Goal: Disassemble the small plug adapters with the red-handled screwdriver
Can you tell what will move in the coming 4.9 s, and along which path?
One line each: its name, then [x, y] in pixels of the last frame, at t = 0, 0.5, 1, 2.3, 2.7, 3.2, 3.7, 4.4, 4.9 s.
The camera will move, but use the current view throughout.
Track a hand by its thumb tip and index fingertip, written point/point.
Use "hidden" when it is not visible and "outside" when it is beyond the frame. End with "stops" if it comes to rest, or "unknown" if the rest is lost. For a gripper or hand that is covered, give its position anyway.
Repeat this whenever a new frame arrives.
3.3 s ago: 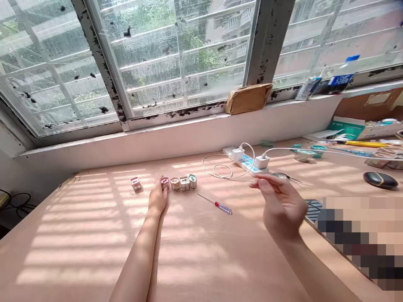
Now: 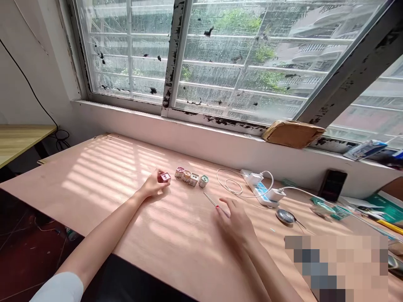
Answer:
pink square adapter top: [164, 177] [200, 197] [201, 201] [210, 203] [207, 204] [204, 199] [200, 200] stops
clear plastic adapter casing: [175, 180] [194, 195] [195, 199] [201, 210] stops
red-handled screwdriver: [216, 206] [216, 206] [216, 206] [216, 206] [216, 206] [217, 207] [218, 207] [235, 201] [234, 204]
left hand: [169, 184]/[166, 175] [199, 201]/[201, 192] [197, 205]/[205, 197] [200, 208]/[208, 193] [203, 208]/[210, 202] [200, 206]/[206, 189] [198, 202]/[202, 191] [196, 200]/[206, 191] [198, 201]/[207, 191]
right hand: [219, 204]/[218, 200] [200, 205]/[199, 191] [202, 209]/[202, 195] [210, 207]/[214, 195] [208, 209]/[214, 195] [209, 208]/[212, 194] [218, 207]/[223, 206] [239, 197]/[238, 198] [242, 201]/[237, 202]

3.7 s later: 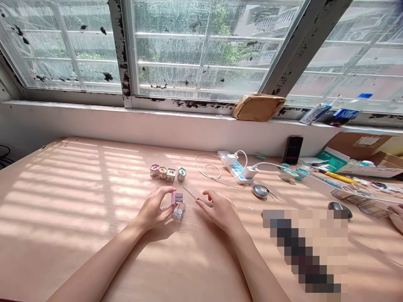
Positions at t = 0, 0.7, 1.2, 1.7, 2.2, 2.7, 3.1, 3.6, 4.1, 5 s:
red-handled screwdriver: [198, 199] [212, 193] [209, 199] [206, 201] [206, 201] [205, 203] stops
right hand: [198, 199]/[203, 196] [214, 189]/[214, 188] [216, 195]/[213, 195] [212, 198]/[209, 198] [208, 194]/[209, 199] [210, 201]/[208, 195] stops

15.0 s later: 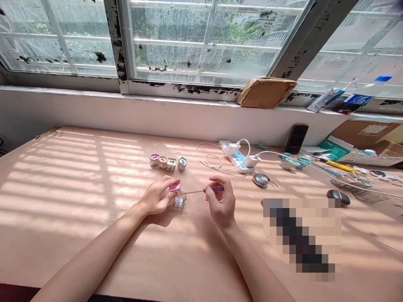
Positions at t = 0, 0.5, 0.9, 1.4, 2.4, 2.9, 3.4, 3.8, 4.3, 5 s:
pink square adapter top: [176, 186] [177, 188] [177, 188] [176, 188] [176, 184] [180, 189] [180, 192] [181, 192] [178, 191] [165, 182]
red-handled screwdriver: [205, 190] [207, 190] [204, 191] [205, 193] [200, 187] [194, 196] stops
left hand: [175, 191]/[181, 183] [176, 193]/[181, 184] [176, 193]/[182, 184] [176, 193]/[181, 184] [173, 189]/[175, 180] [172, 195]/[175, 184] [172, 195]/[175, 184] [173, 195]/[176, 184] [170, 193]/[174, 183] [164, 186]/[164, 177]
right hand: [207, 186]/[209, 180] [210, 183]/[211, 180] [206, 184]/[207, 182] [206, 185]/[208, 183] [199, 186]/[199, 186] [186, 196]/[185, 187] [183, 199]/[184, 192] [185, 199]/[186, 194] [185, 198]/[186, 192] [197, 190]/[198, 189]

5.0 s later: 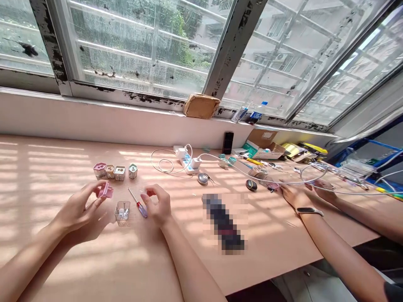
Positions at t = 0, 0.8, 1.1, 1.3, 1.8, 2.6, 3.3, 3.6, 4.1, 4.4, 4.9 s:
pink square adapter top: [107, 191] [106, 187] [106, 187] [106, 187] [109, 190] [109, 192] [124, 210] [121, 206] [81, 174] [89, 164] [89, 164]
clear plastic adapter casing: [123, 212] [123, 212] [123, 212] [123, 212] [122, 212] [123, 213] [120, 213] [118, 213] [99, 184] [91, 171] hidden
left hand: [104, 196]/[107, 186] [103, 191]/[105, 180] [104, 191]/[105, 180] [104, 191]/[107, 180] [106, 194]/[110, 183] [106, 197]/[112, 185] [121, 217]/[129, 207] [120, 212]/[125, 205] [85, 177]/[85, 171] [85, 171]/[85, 159] [106, 175]/[112, 171]
right hand: [140, 195]/[142, 194] [124, 209]/[125, 201] [124, 210]/[124, 203] [124, 210]/[124, 202] [124, 210]/[125, 200] [132, 202]/[129, 196] [142, 192]/[138, 194] [141, 193]/[139, 199] [142, 191]/[141, 199] [144, 188]/[143, 196] [152, 182]/[153, 188]

